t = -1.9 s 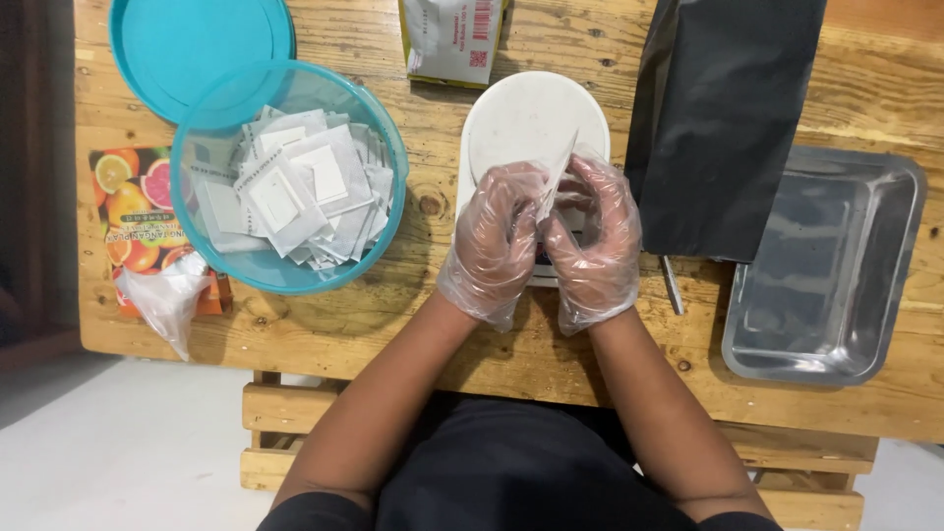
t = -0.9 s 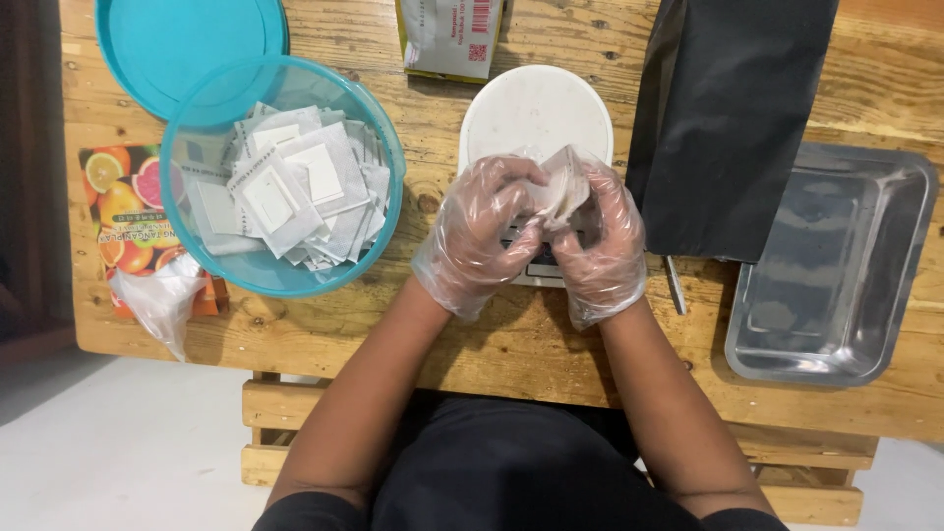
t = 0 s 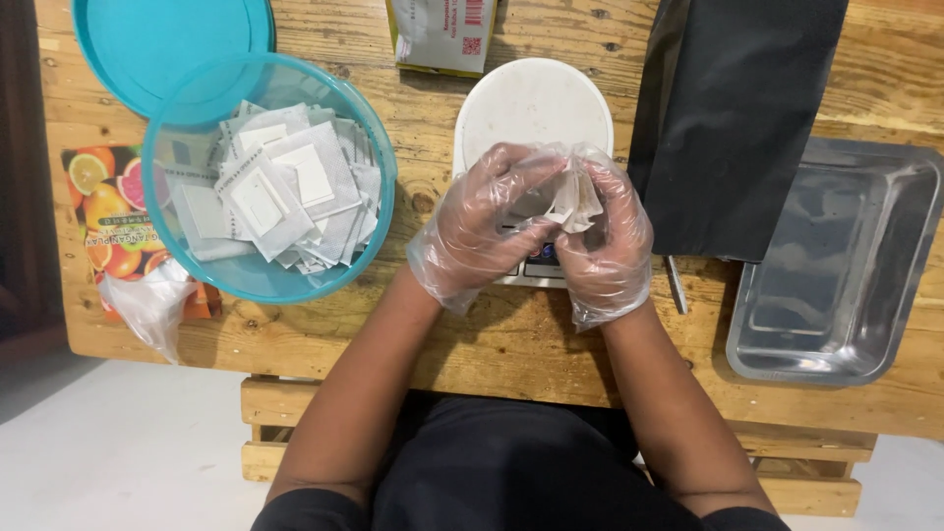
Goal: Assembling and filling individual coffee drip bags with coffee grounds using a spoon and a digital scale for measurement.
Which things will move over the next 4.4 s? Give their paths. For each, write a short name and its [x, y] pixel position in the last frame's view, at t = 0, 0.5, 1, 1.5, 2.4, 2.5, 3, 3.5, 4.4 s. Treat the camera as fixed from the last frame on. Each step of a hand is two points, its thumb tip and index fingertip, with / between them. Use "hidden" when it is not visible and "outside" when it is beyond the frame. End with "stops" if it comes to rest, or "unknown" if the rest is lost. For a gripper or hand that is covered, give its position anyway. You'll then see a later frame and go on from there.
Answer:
white paper drip coffee filter bag: [574, 196] [573, 197] [577, 201] [570, 202] [559, 208] [559, 206] [562, 212] [560, 213] [561, 223]
left hand: [571, 211]/[566, 158] [569, 219]/[558, 166] [570, 226]/[551, 162] [576, 231]/[556, 179] [518, 195]/[543, 174] [509, 196]/[543, 172] [533, 202]/[546, 176] [517, 203]/[538, 184] [570, 210]/[543, 193]
right hand: [564, 209]/[587, 164] [563, 216]/[587, 165] [559, 222]/[591, 174] [545, 229]/[585, 172] [561, 225]/[576, 176] [565, 224]/[578, 175] [564, 224]/[576, 174] [567, 223]/[577, 175] [558, 245]/[589, 184]

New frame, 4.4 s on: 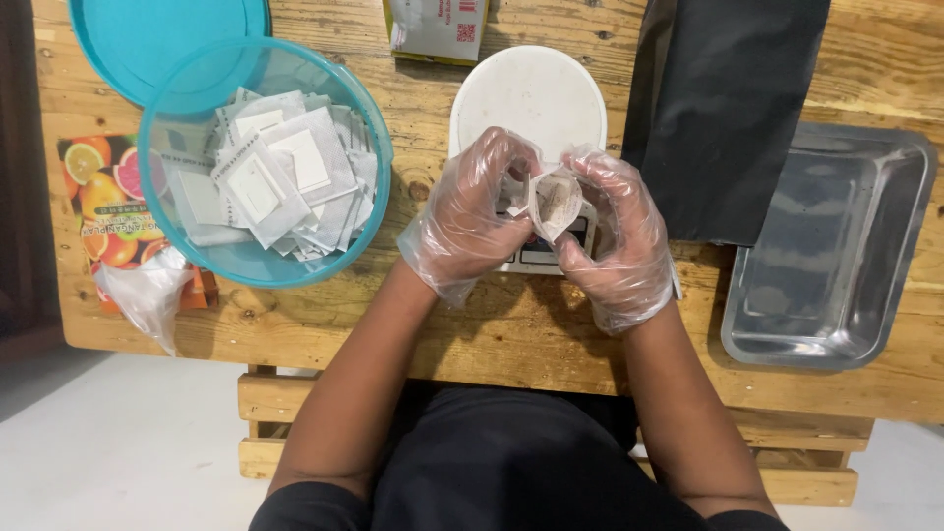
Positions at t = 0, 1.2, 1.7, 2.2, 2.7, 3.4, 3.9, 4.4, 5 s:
white paper drip coffee filter bag: [555, 204] [654, 266] [644, 266] [643, 261] [642, 255] [636, 245] [637, 240] [647, 236] [653, 248]
long metal spoon: [676, 283] [710, 261] hidden hidden hidden hidden hidden hidden hidden
left hand: [563, 189]/[537, 172] [641, 252]/[654, 228] [605, 251]/[645, 229] [602, 248]/[646, 217] [608, 248]/[641, 223] [593, 243]/[631, 209] [593, 238]/[629, 207] [606, 232]/[636, 203] [617, 241]/[649, 213]
right hand: [553, 228]/[582, 166] [703, 256]/[705, 248] [659, 262]/[674, 263] [676, 256]/[679, 260] [667, 245]/[685, 233] [681, 251]/[712, 235] [680, 237]/[701, 226] [671, 251]/[678, 235] [690, 254]/[686, 244]

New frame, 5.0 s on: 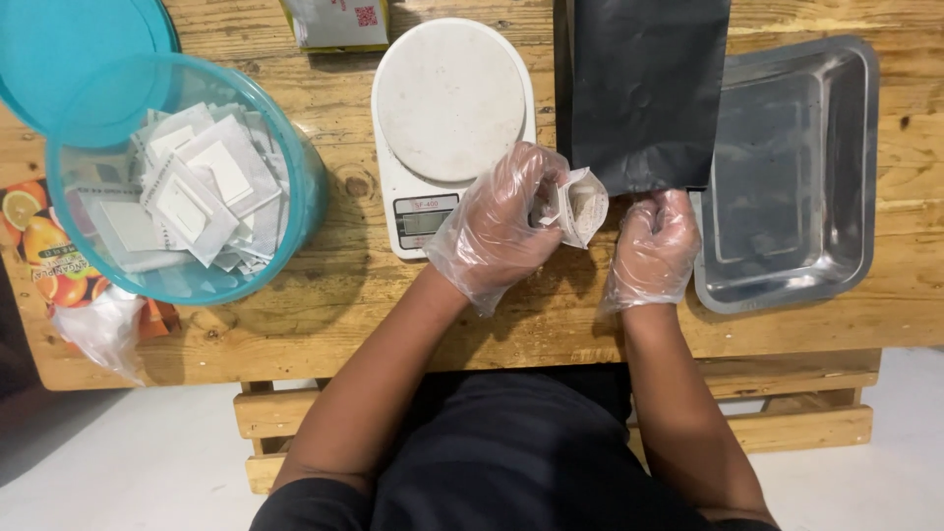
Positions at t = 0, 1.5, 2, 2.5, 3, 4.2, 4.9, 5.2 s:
white paper drip coffee filter bag: [581, 207] [546, 234] [452, 133] [430, 72] [421, 83] [433, 101] stops
long metal spoon: hidden [623, 270] [593, 172] [534, 96] [524, 102] [406, 79] [435, 86] [428, 95]
left hand: [547, 205]/[568, 170] [520, 233]/[528, 197] [431, 153]/[411, 125] [412, 99]/[389, 64] [396, 93]/[378, 74] [426, 102]/[396, 78] [423, 122]/[400, 88] [415, 123]/[399, 88]
right hand: [647, 209]/[641, 199] [654, 309]/[638, 291] [643, 210]/[620, 191] [599, 128]/[563, 111] [589, 125]/[549, 117] [467, 58]/[426, 88] [518, 60]/[486, 35] [459, 70]/[451, 87]

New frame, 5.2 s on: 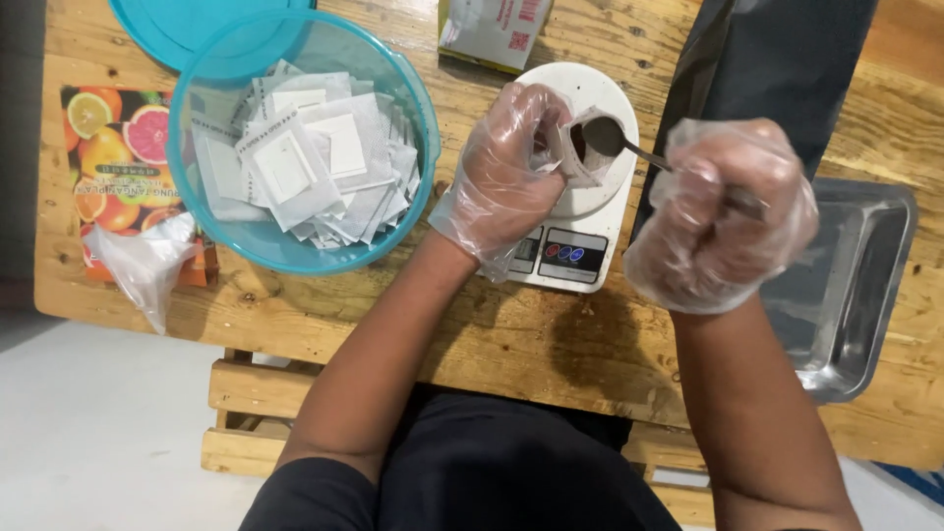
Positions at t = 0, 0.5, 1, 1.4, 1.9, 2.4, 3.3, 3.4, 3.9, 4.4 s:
white paper drip coffee filter bag: [588, 148] [585, 159] [588, 185] [597, 224] [632, 271] [664, 297] [655, 274] stops
long metal spoon: [656, 161] [722, 160] [702, 182] [728, 230] [783, 326] [767, 332] [690, 275] [690, 278] [691, 291] [692, 306]
left hand: [551, 159]/[565, 128] [561, 170]/[565, 132] [558, 191]/[571, 131] [592, 213]/[585, 191] [595, 256]/[614, 243] [632, 290]/[647, 274] [617, 269]/[641, 245] [617, 266]/[641, 241] stops
right hand: [709, 154]/[678, 161] [849, 176]/[882, 181] [857, 184]/[814, 201] [860, 258]/[841, 247] [906, 360]/[858, 348] [840, 402]/[846, 359] [681, 286]/[684, 280] [681, 278]/[682, 275] [687, 282]/[687, 281] [702, 335]/[697, 322]

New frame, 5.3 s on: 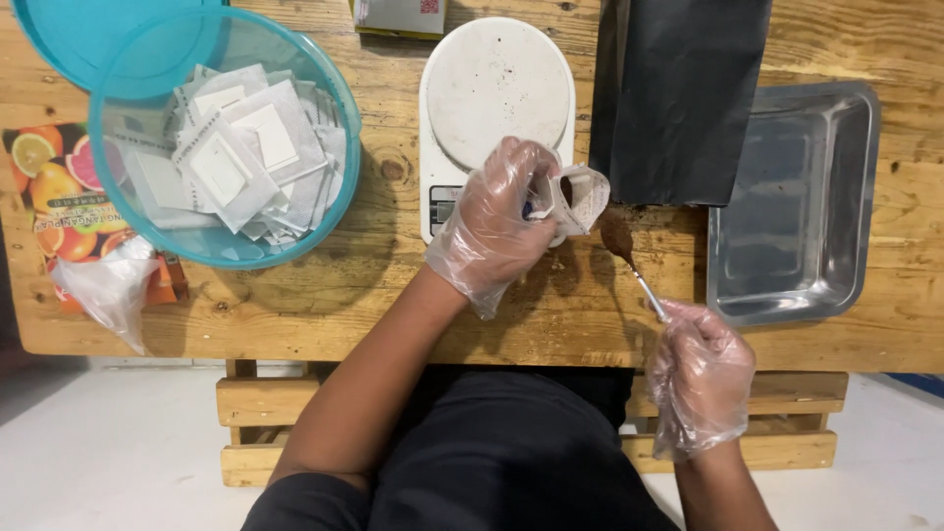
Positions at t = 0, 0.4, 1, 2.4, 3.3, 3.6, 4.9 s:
white paper drip coffee filter bag: [578, 199] [536, 135] [501, 87] [520, 98] [524, 116] [538, 128] [593, 192]
long metal spoon: [643, 283] [646, 208] [602, 124] [535, 84] [674, 93] [706, 139] [685, 216]
left hand: [552, 200]/[554, 181] [511, 143]/[504, 116] [499, 102]/[473, 72] [500, 107]/[492, 80] [521, 109]/[502, 88] [532, 123]/[518, 104] [568, 191]/[572, 168]
right hand: [676, 318]/[664, 310] [684, 234]/[670, 231] [641, 140]/[630, 144] [581, 146]/[593, 167] [794, 45]/[799, 37] [862, 71]/[803, 96] [744, 229]/[718, 241]

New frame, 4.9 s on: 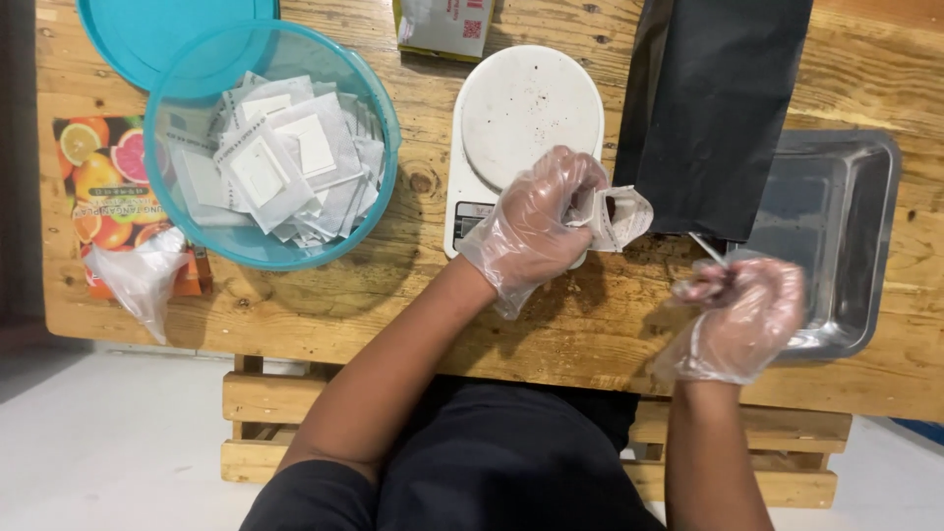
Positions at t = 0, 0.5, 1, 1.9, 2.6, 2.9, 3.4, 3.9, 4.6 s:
white paper drip coffee filter bag: [619, 218] [648, 247] [675, 267] [688, 271] [707, 252] [681, 243] [568, 215] [543, 176] [536, 118]
left hand: [594, 215]/[601, 193] [613, 241]/[643, 215] [637, 262]/[676, 237] [678, 257]/[695, 256] [687, 246]/[701, 236] [662, 237]/[672, 227] [554, 203]/[563, 199] [512, 159]/[514, 160] [506, 97]/[510, 97]
right hand: [764, 265]/[737, 275] [662, 273]/[676, 236] [690, 291]/[691, 258] [693, 267]/[712, 265] [696, 251]/[728, 242] [662, 240]/[680, 237] [588, 210]/[613, 207] [567, 170]/[584, 166] [565, 110]/[570, 112]

